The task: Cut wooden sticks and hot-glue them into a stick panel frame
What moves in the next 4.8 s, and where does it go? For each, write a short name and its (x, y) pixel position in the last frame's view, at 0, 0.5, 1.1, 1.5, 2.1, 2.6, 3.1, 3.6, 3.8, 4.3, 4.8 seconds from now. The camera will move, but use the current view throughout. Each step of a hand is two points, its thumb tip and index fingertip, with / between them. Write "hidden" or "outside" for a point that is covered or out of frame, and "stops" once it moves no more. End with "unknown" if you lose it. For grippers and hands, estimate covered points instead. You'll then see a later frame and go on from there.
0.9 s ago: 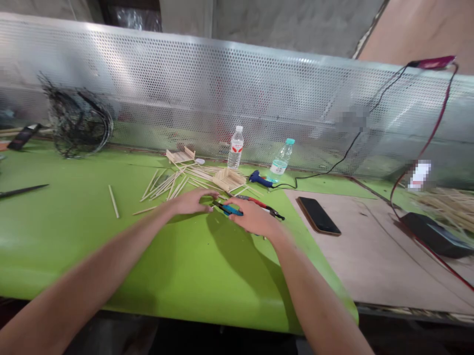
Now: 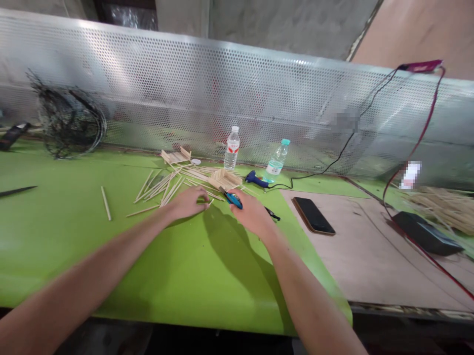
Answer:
blue utility knife: (235, 200) (230, 207) (233, 219) stops
short wooden stick piece: hidden hidden hidden hidden hidden (250, 188) (247, 216) stops
short wooden stick piece: hidden hidden hidden hidden hidden (210, 191) (211, 192) (218, 204) (217, 204) (227, 211) (233, 222)
left hand: (209, 205)/(209, 204) (205, 205)/(206, 207) (218, 196)/(220, 198) (221, 196)/(224, 195) (221, 193)/(221, 197) (211, 187)/(212, 191) (211, 193)/(215, 190) (217, 207)/(221, 204) (217, 206)/(225, 203) (225, 215)/(233, 211) (244, 236)/(249, 237)
right hand: (232, 205)/(228, 192) (232, 213)/(227, 196) (227, 200)/(224, 193) (227, 196)/(223, 198) (232, 193)/(225, 192) (254, 177)/(248, 179) (250, 193)/(246, 192) (250, 216)/(241, 213) (251, 212)/(243, 211) (248, 214)/(242, 212) (246, 201)/(242, 200)

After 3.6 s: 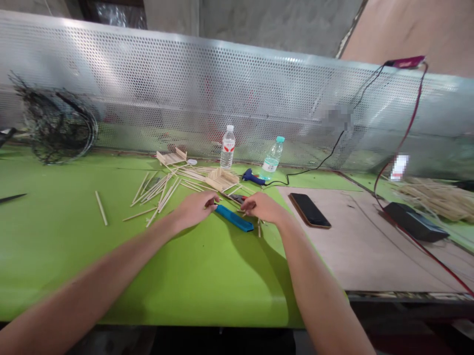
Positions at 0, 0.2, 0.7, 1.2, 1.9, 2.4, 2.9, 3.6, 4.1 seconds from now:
wooden stick panel frame with long legs: (222, 179) (222, 179) (222, 179) (222, 179) (222, 179) (222, 179) (222, 178) (214, 185) (211, 183)
short wooden stick piece: (216, 203) (216, 203) (226, 210) (232, 221) (242, 237) stops
left hand: (216, 206)/(220, 203) (215, 206)/(223, 202) (224, 214)/(231, 209) (244, 234)/(249, 235) (214, 201)/(219, 189) (216, 204)/(219, 197) (212, 193)/(202, 172) (213, 187)/(205, 175) (211, 180)/(203, 173)
right hand: (249, 214)/(240, 211) (250, 210)/(241, 209) (247, 212)/(240, 210) (243, 199)/(240, 199) (246, 197)/(246, 187) (239, 200)/(236, 201) (251, 187)/(246, 184) (253, 177)/(248, 178) (231, 190)/(243, 163)

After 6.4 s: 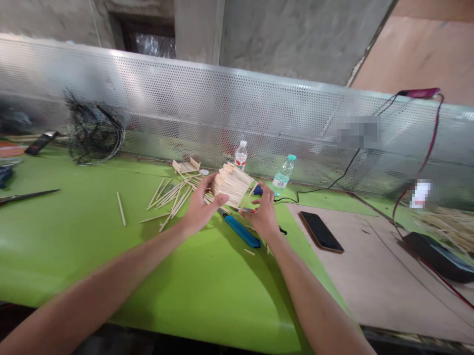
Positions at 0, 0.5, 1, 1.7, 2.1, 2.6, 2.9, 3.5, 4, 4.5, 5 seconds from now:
wooden stick panel frame with long legs: (234, 185) (246, 199) (239, 203) (231, 203) (231, 204) (231, 206) (231, 205) (231, 204) stops
left hand: (228, 196)/(219, 174) (238, 224)/(238, 188) (222, 192)/(235, 191) (227, 191)/(231, 192) (223, 190)/(228, 193) (226, 191)/(232, 197) (222, 189)/(227, 192) (231, 194)/(233, 196) (225, 194)/(231, 195) (221, 192)/(231, 194) (217, 184)/(229, 188)

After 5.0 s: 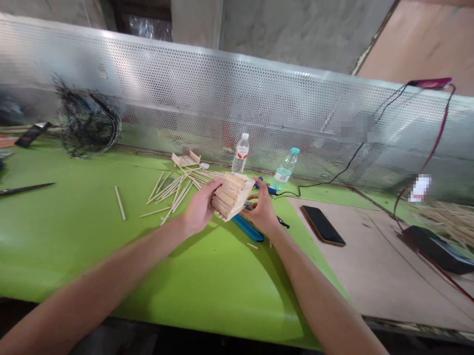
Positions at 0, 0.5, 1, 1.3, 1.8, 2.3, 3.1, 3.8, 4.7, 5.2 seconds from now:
wooden stick panel frame with long legs: (232, 195) (291, 169) (259, 164) (245, 165) (249, 166) (229, 169) (205, 172) (199, 172) (190, 183) (190, 187)
short wooden stick piece: hidden (257, 224) (257, 224) (257, 224) (257, 224) (257, 224) (257, 224) hidden hidden (265, 192)
left hand: (220, 177)/(233, 182) (223, 178)/(233, 173) (236, 198)/(242, 177) (245, 206)/(248, 174) (245, 206)/(252, 191) (230, 186)/(229, 165) (196, 171)/(198, 171) (192, 172)/(193, 172) (182, 183)/(176, 180) (178, 178)/(174, 178)
right hand: (238, 209)/(253, 178) (247, 194)/(259, 176) (274, 184)/(230, 192) (270, 210)/(230, 215) (267, 202)/(228, 206) unknown

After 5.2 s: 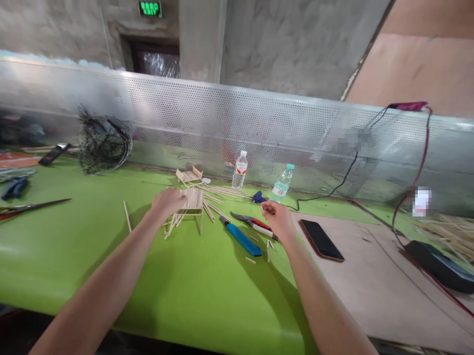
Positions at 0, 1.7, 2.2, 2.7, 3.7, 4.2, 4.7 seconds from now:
red and white handled cutters: (256, 225) (256, 225) (255, 220) (255, 207) (224, 194) stops
short wooden stick piece: (262, 206) (253, 209) (253, 209) (253, 209) (253, 209) (253, 209) (250, 213)
short wooden stick piece: hidden (259, 234) (253, 222) (247, 210) (248, 218) stops
left hand: (181, 192)/(177, 193) (259, 234)/(256, 235) (249, 224)/(250, 227) (245, 207)/(243, 213) (239, 215)/(245, 218) (242, 215)/(245, 218) (247, 220)/(247, 222)
right hand: (263, 209)/(259, 204) (263, 206)/(264, 199) (257, 232)/(255, 221) (262, 220)/(258, 214) (236, 189)/(234, 189) (257, 210)/(252, 212) (256, 214)/(252, 217)

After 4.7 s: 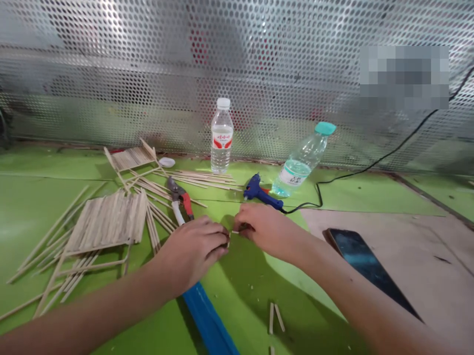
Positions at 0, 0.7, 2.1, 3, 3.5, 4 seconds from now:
blue hot glue gun: (261, 193) (258, 191) (252, 203) (248, 209) stops
short wooden stick piece: (227, 245) (228, 243) (230, 232) stops
right hand: (247, 229)/(240, 235) (263, 197)/(268, 178) (262, 199)/(270, 219) (258, 206)/(273, 222) (258, 210)/(270, 223) (256, 213)/(272, 224)

